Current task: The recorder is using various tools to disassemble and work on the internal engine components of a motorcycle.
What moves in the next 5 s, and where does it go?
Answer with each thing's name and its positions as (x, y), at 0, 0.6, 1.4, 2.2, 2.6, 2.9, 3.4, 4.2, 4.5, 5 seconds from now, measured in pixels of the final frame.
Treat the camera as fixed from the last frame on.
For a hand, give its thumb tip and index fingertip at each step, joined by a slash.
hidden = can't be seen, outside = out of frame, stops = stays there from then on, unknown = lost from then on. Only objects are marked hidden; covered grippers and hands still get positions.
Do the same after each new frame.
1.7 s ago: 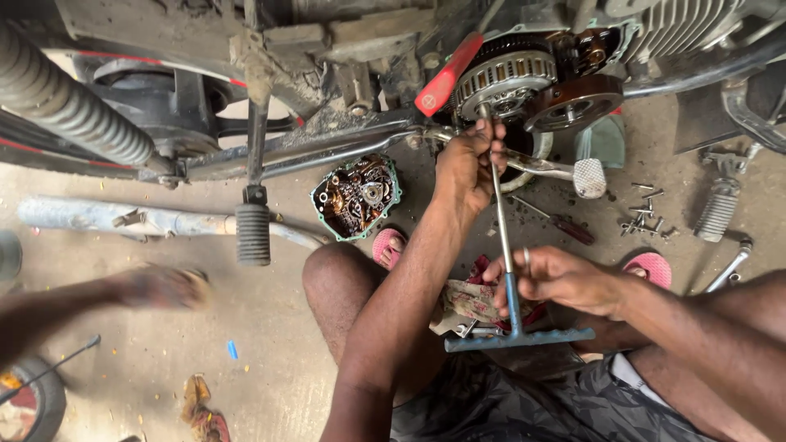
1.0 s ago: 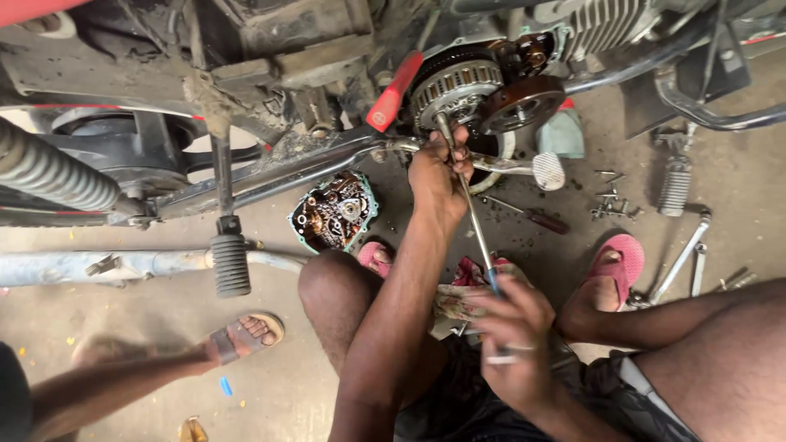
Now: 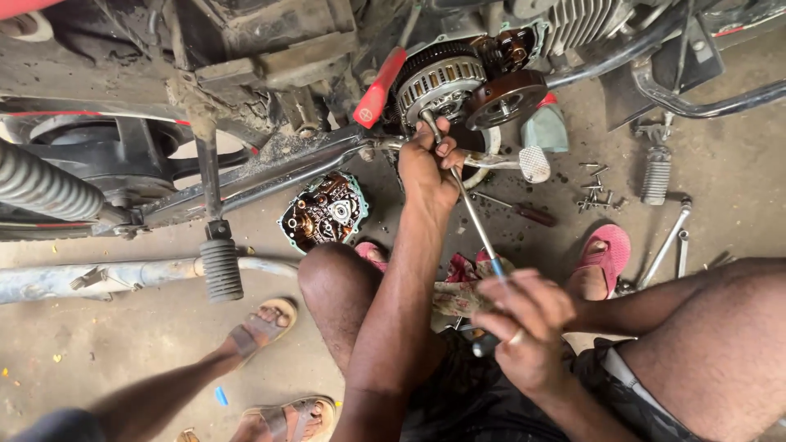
T-handle socket wrench with blue grip: (483, 236) (488, 240) (483, 250) (471, 247) (519, 240) (515, 239) (499, 239) (500, 231) (520, 229) (517, 229)
left hand: (422, 121)/(430, 124) (422, 118)/(427, 121) (420, 121)/(426, 122) (425, 124)/(434, 126) (470, 125)/(471, 116) (470, 123)/(466, 115) (458, 122)/(463, 122) (452, 123)/(454, 119) (463, 116)/(466, 111) (463, 112)/(467, 111)
right hand: (510, 326)/(549, 301) (545, 331)/(527, 306) (555, 338)/(559, 289) (483, 312)/(475, 285) (641, 319)/(524, 262) (538, 323)/(519, 278) (498, 314)/(520, 264) (499, 321)/(520, 290) (523, 326)/(527, 287) (524, 307)/(538, 279)

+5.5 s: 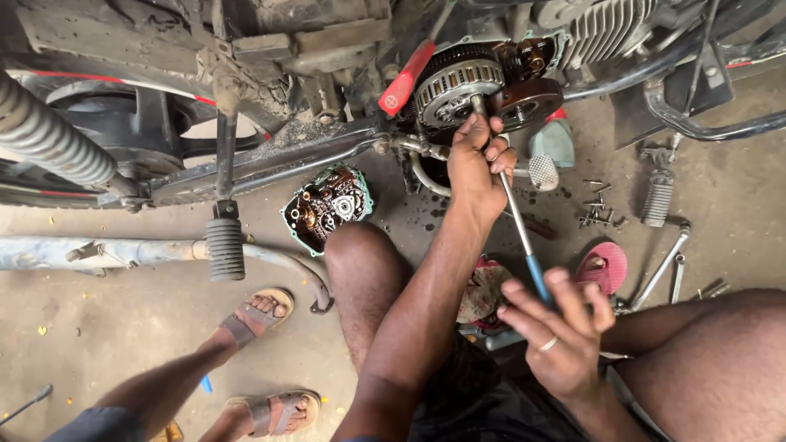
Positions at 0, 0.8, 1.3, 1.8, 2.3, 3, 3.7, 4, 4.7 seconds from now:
T-handle socket wrench with blue grip: (522, 233) (526, 236) (514, 234) (509, 228) (502, 229) stops
left hand: (480, 115)/(480, 115) (480, 120)/(481, 120) (470, 113)/(477, 120) (481, 111)/(493, 113) (470, 122)/(495, 126) (478, 123)/(482, 123) stops
right hand: (529, 309)/(521, 302) (533, 312)/(553, 288) (569, 272)/(517, 261) (519, 298)/(509, 279) (509, 287)/(487, 265) (506, 292)/(503, 278) (508, 291)/(502, 274) (510, 294)/(495, 272) (510, 286)/(494, 266)

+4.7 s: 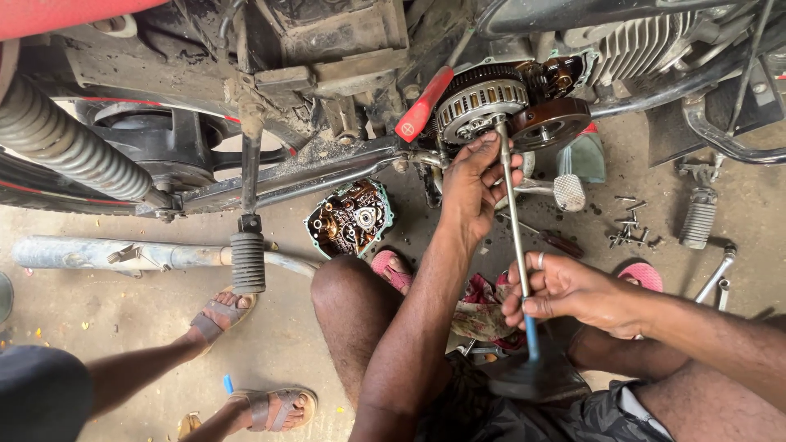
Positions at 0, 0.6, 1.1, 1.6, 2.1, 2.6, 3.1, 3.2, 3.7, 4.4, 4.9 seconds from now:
T-handle socket wrench with blue grip: (518, 249) (515, 261) (497, 253) (492, 248) (502, 258) (500, 263) (513, 262) (515, 258) (518, 263) (499, 259) (502, 254)
left hand: (490, 138)/(496, 135) (485, 140)/(497, 146) (459, 151)/(463, 145) (463, 147)/(467, 142) (474, 148)/(478, 149) (463, 142)/(468, 145) (464, 136)/(469, 140) (462, 134)/(471, 141) (459, 135)/(466, 141) (453, 132)/(464, 140) (451, 133)/(462, 141)
right hand: (524, 304)/(509, 283) (526, 339)/(518, 318) (503, 295)/(489, 277) (498, 300)/(482, 285) (516, 332)/(503, 308) (517, 359)/(560, 335) (528, 354)/(547, 313) (536, 352)/(583, 308) (574, 349)/(539, 321) (542, 358)/(576, 327) (540, 349)/(575, 309)

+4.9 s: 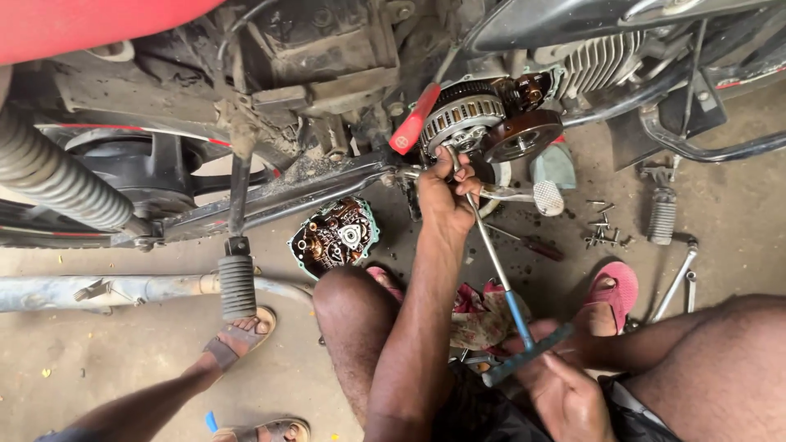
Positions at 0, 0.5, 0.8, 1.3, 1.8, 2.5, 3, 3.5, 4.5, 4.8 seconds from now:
T-handle socket wrench with blue grip: (495, 260) (488, 270) (487, 263) (478, 264) (476, 249) (472, 249) (481, 249) (480, 250) (491, 248) (479, 246)
right hand: (537, 352)/(567, 311) (526, 364)/(535, 318) (587, 335)/(552, 323) (512, 363)/(486, 271) (486, 302)/(467, 292) (482, 296)/(490, 286) (498, 299)/(464, 281) (488, 310)/(484, 290) (485, 305)/(495, 284) (497, 300)/(464, 274)

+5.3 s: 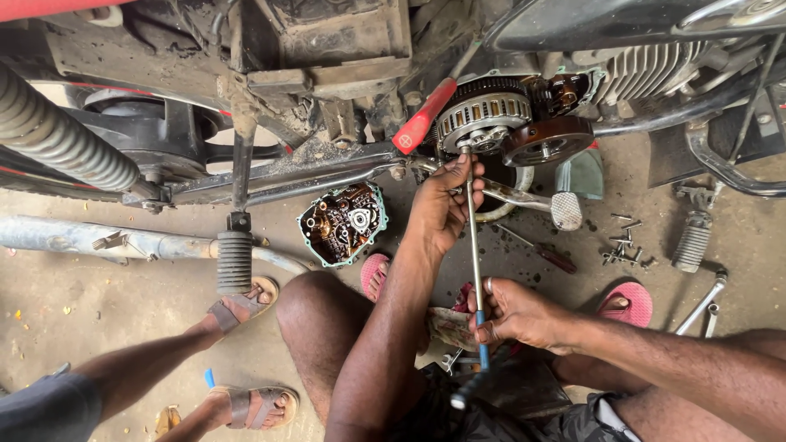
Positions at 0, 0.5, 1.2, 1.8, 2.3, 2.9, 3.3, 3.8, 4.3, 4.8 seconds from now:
T-handle socket wrench with blue grip: (476, 268) (481, 273) (481, 276) (478, 275) (478, 275) (477, 274) (478, 269) (479, 278) (477, 272) (488, 286)
right hand: (474, 338)/(471, 310) (482, 330)/(463, 306) (473, 335)/(479, 313) (480, 332)/(473, 308) (480, 323)/(461, 306) (470, 324)/(476, 307) (468, 332)/(474, 306) (472, 337)/(474, 313) (479, 334)/(472, 307) (492, 353)/(487, 324)

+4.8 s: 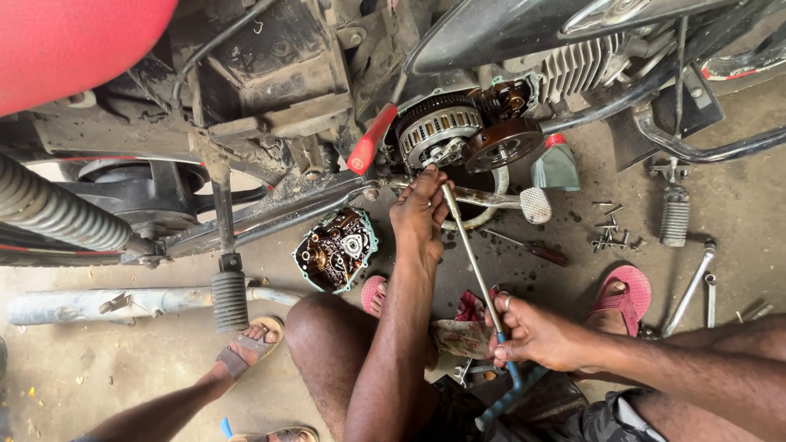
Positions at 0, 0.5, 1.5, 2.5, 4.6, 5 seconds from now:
T-handle socket wrench with blue grip: (483, 289) (514, 295) (594, 289) (653, 261) hidden hidden
small metal clutch bolt: (435, 168) (423, 176) (423, 228) (437, 234) hidden hidden
left hand: (431, 173)/(435, 172) (419, 172)/(427, 174) (410, 208)/(429, 211) (436, 235)/(427, 234) (299, 227)/(298, 221) (292, 233)/(293, 226)
right hand: (497, 354)/(488, 327) (520, 356)/(513, 330) (575, 298)/(574, 299) (618, 278)/(639, 279) (674, 239)/(688, 225) (657, 232)/(671, 218)

